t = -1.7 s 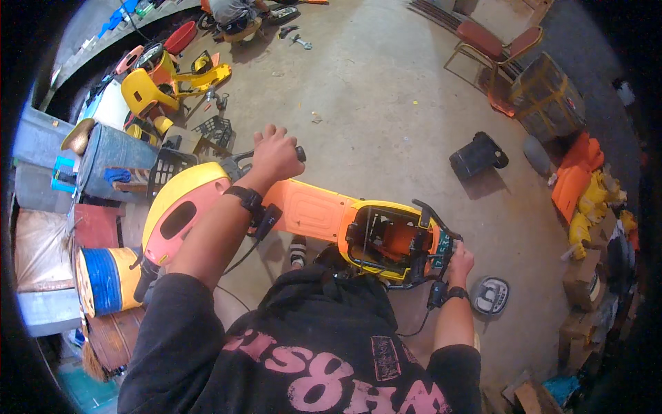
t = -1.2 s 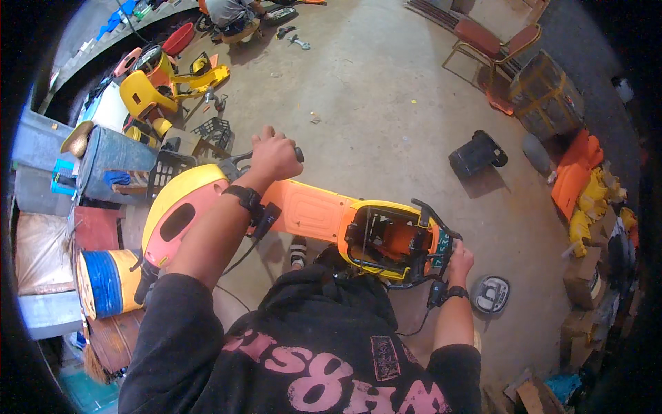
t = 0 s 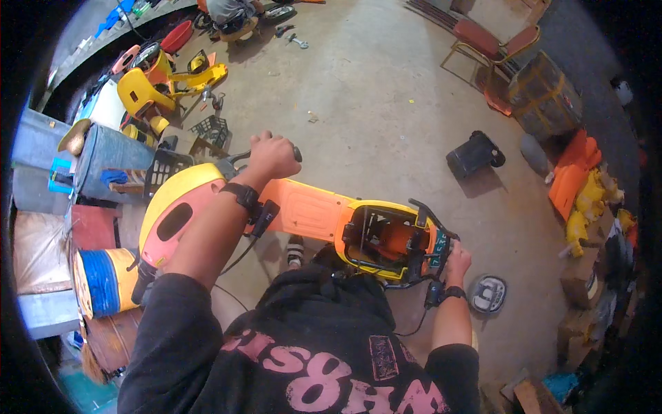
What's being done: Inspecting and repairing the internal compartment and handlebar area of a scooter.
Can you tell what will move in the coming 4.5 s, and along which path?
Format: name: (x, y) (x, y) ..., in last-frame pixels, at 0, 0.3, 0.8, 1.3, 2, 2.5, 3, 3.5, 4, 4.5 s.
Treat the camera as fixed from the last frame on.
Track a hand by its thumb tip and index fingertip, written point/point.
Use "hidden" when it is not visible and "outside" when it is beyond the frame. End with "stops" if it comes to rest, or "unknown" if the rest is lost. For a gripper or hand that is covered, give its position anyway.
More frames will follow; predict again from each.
left hand: (289, 164)/(282, 157) (290, 165)/(285, 155) (289, 163)/(287, 146) (289, 161)/(285, 148) (287, 162)/(285, 150) (288, 163)/(285, 151) (289, 162)/(284, 154) (289, 160)/(286, 147) (289, 161)/(287, 144) (289, 161)/(285, 150)

